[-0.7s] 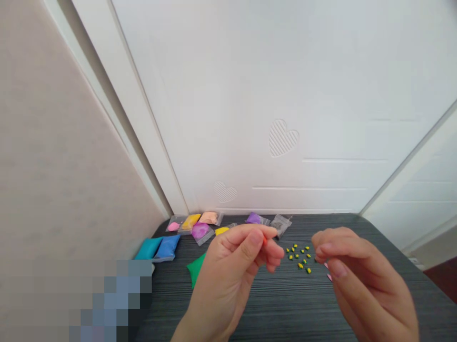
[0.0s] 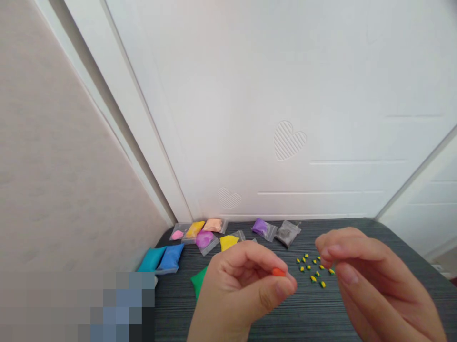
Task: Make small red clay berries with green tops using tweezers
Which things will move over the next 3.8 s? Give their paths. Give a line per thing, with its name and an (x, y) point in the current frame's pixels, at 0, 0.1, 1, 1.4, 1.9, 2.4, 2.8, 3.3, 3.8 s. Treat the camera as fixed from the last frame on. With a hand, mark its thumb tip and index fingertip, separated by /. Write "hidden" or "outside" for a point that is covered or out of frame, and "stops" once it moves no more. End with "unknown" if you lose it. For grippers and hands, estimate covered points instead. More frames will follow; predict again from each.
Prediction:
small red clay ball: (279, 273) (282, 274) (285, 265) (278, 270) (272, 269) (284, 259) stops
left hand: (297, 282)/(286, 275) (303, 283)/(287, 278) (290, 270)/(292, 257) (291, 274)/(280, 275) (265, 250)/(268, 265) (285, 254)/(281, 233) (284, 264)/(283, 252) (291, 257)/(295, 244) (290, 255)/(293, 256)
right hand: (340, 267)/(333, 257) (345, 268)/(337, 255) (362, 275)/(353, 261) (360, 273)/(352, 259) (356, 273)/(350, 264) (358, 275)/(347, 267) (354, 272)/(345, 263) (355, 271)/(345, 263) (356, 272)/(349, 266)

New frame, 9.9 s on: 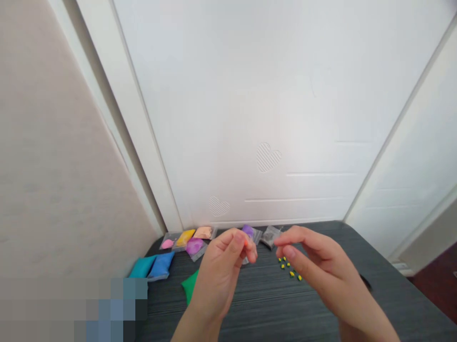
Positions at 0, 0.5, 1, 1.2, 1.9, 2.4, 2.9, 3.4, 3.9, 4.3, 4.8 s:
small red clay ball: hidden (250, 230) (242, 236) (245, 237) (258, 239) (257, 238) (256, 236) (258, 264) (260, 284) (261, 295) hidden
left hand: (243, 231)/(251, 249) (248, 232)/(254, 222) (238, 227)/(247, 246) (250, 234)/(253, 229) (262, 244)/(261, 237) (253, 237)/(256, 230) (259, 241)/(260, 233) (248, 233)/(254, 238) (263, 271)/(267, 262) (260, 299)/(265, 293) (252, 291)/(257, 285)
right hand: (286, 254)/(274, 247) (279, 246)/(270, 236) (284, 250)/(274, 239) (288, 246)/(278, 236) (287, 238)/(279, 229) (285, 237)/(277, 229) (285, 237)/(277, 229) (284, 236)/(276, 229) (315, 249)/(304, 236) (277, 288)/(267, 279) (270, 317)/(260, 297)

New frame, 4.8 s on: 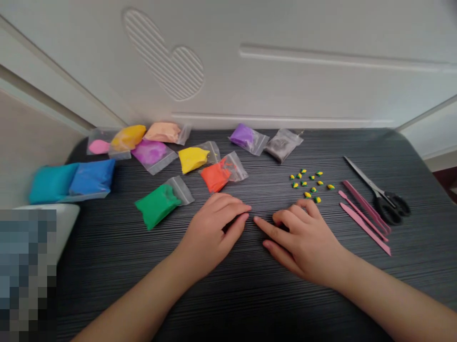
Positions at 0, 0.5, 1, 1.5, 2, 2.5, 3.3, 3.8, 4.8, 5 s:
small red clay ball: hidden hidden hidden (258, 223) (259, 226) (267, 227) (277, 221) (275, 223) (269, 228) (273, 231)
left hand: (245, 218)/(252, 210) (226, 204)/(228, 208) (228, 203)/(230, 208) (229, 204)/(231, 208) (230, 205)/(232, 209) (230, 206)/(232, 211) (231, 206)/(232, 211) (230, 206)/(232, 210) (228, 203)/(230, 205) (228, 203)/(230, 205)
right hand: (269, 246)/(255, 222) (265, 249)/(253, 223) (269, 252)/(257, 224) (269, 236)/(260, 212) (264, 234)/(258, 226) (269, 233)/(266, 227) (276, 231)/(275, 226) (276, 235)/(273, 227) (276, 237)/(269, 230) (277, 241)/(272, 233)

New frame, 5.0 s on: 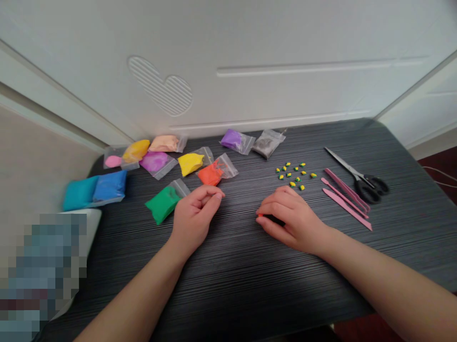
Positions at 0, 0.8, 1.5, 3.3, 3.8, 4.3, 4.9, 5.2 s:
small red clay ball: (260, 217) (255, 215) (248, 213) stops
bag of red clay: (215, 172) (215, 172) (215, 172) (215, 172) (221, 189) (207, 187) (226, 213) (230, 214)
left hand: (220, 196)/(223, 198) (221, 196)/(224, 199) (221, 196)/(225, 200) (227, 202)/(226, 192) (232, 204)/(227, 189) (209, 198)/(216, 186) (220, 195)/(230, 200) (223, 204)/(232, 207)
right hand: (262, 223)/(258, 217) (260, 221)/(252, 215) (256, 218)/(250, 208) unknown

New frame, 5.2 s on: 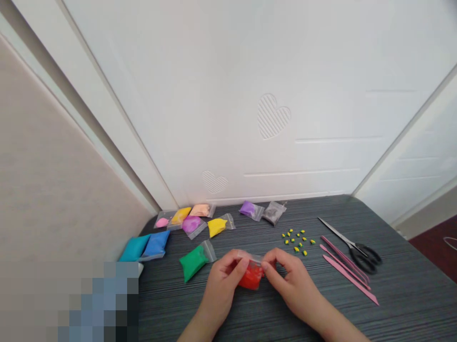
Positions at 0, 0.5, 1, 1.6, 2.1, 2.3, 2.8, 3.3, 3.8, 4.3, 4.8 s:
bag of red clay: (251, 273) (254, 278) (253, 292) (259, 285) (262, 281) (261, 279) (255, 279) (251, 296) (248, 239) stops
bag of green clay: (196, 260) (196, 260) (196, 260) (196, 260) (196, 260) (196, 260) (196, 260) (196, 260) (202, 255) (208, 249) (208, 248)
left hand: (248, 261)/(253, 264) (248, 273)/(248, 272) (255, 280)/(255, 283) (257, 281)/(260, 285) (254, 280)/(259, 282) (251, 273)/(260, 277) (247, 267)/(252, 274) (250, 268)/(251, 277) (218, 257)/(214, 233) (200, 259)/(211, 232) (208, 248)/(216, 233)
right hand: (265, 267)/(264, 274) (266, 277)/(264, 280) (264, 282)/(264, 290) (267, 285)/(266, 287) (269, 281)/(269, 286) (271, 276)/(271, 283) (268, 270)/(268, 278) (262, 277)/(262, 289) (269, 250)/(266, 237) (266, 253)/(264, 243) (267, 255)/(263, 249)

